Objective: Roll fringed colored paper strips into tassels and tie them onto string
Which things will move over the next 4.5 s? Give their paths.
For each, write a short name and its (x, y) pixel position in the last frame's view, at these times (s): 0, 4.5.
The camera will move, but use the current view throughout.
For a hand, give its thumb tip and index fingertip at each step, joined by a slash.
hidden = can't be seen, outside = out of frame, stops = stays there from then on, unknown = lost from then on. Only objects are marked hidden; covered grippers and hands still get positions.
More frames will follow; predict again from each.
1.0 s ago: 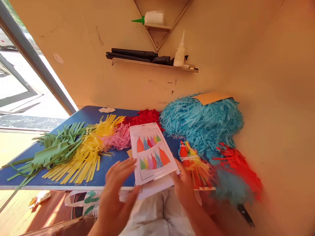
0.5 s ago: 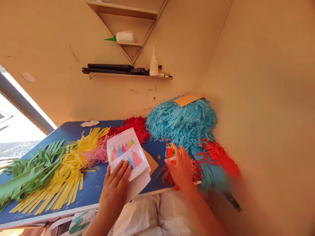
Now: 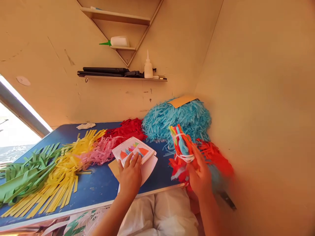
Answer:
white printed tassel packaging bag: (134, 157) (158, 203)
multicolored tassel bundle: (182, 151) (160, 203)
left hand: (135, 166)/(142, 157) (152, 224)/(151, 214)
right hand: (185, 163)/(187, 147) (164, 221)/(167, 200)

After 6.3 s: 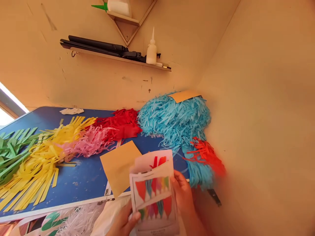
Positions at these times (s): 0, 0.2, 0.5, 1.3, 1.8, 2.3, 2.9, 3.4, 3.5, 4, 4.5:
white printed tassel packaging bag: (154, 195) (150, 197) (144, 196) (147, 202) (145, 199) (144, 201) (143, 203) (142, 208) (142, 210) (137, 214) (141, 213)
multicolored tassel bundle: (157, 167) (153, 181) (150, 179) (156, 184) (153, 180) (152, 179) hidden hidden hidden hidden hidden
left hand: (138, 210)/(138, 200) (129, 191)/(132, 185) (131, 196)/(130, 192) (125, 194)/(123, 182) (130, 179)/(129, 183) (128, 179)/(130, 168) (138, 183)/(139, 178) (139, 186)/(142, 186) (141, 189)/(143, 185) (126, 206)/(134, 188) (140, 192)/(139, 186)
right hand: (171, 176)/(168, 171) (167, 197)/(159, 183) (163, 187)/(161, 176) (164, 198)/(170, 181) (165, 181)/(161, 177) (164, 180)/(164, 164) (157, 182)/(153, 177) (151, 184)/(146, 184) (145, 187)/(141, 189) (141, 188)/(136, 186) (144, 190)/(142, 195)

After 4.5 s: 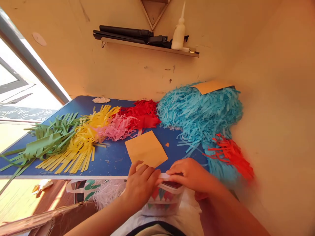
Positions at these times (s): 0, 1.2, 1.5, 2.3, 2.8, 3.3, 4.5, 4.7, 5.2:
white printed tassel packaging bag: (164, 197) (170, 200) (171, 201) (167, 196) (160, 189) (168, 176) (157, 180) stops
tan square paper sheet: (146, 150) (146, 150) (146, 150) (146, 150) (146, 150) (148, 154) (148, 155) (149, 154) (151, 154)
left hand: (162, 179)/(161, 172) (183, 183)/(191, 176) (184, 186)/(190, 181) (167, 182)/(174, 175) (156, 169)/(161, 167) (155, 165)/(159, 163) (136, 136)/(140, 140) stops
right hand: (167, 177)/(165, 182) (181, 188)/(184, 191) (182, 189)/(183, 191) (184, 182)/(178, 174) (176, 151)/(172, 146) (141, 138)/(138, 137) (143, 139)/(141, 139) (152, 129)/(150, 130) (160, 134)/(159, 136)

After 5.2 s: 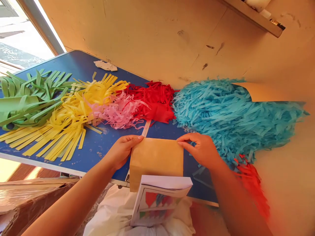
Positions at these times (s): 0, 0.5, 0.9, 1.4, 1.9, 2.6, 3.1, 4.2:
white printed tassel packaging bag: (160, 200) (160, 200) (168, 210) (175, 228) (173, 223) (163, 211) stops
tan square paper sheet: (157, 161) (151, 152) stops
left hand: (146, 138)/(146, 142) (139, 139)/(126, 119) (173, 210)/(179, 198) outside outside (165, 233)/(184, 227) outside/(183, 228) outside/(188, 227)
right hand: (179, 142)/(177, 143) (196, 194)/(199, 155) (183, 211)/(202, 175) outside/(215, 199) outside/(212, 187) outside outside/(192, 230) outside/(190, 227)

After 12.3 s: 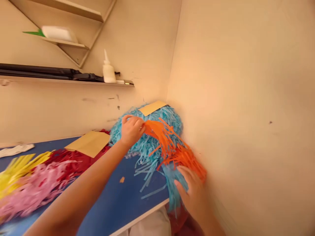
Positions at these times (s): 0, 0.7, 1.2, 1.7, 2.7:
orange fringed paper strip: (157, 132) outside (86, 224) (96, 216) (105, 209)
left hand: (144, 126)/(145, 127) outside outside outside outside/(108, 219)
right hand: (179, 182)/(178, 170) outside (134, 197)/(136, 194) (103, 221)/(108, 207) (113, 225)/(114, 217)

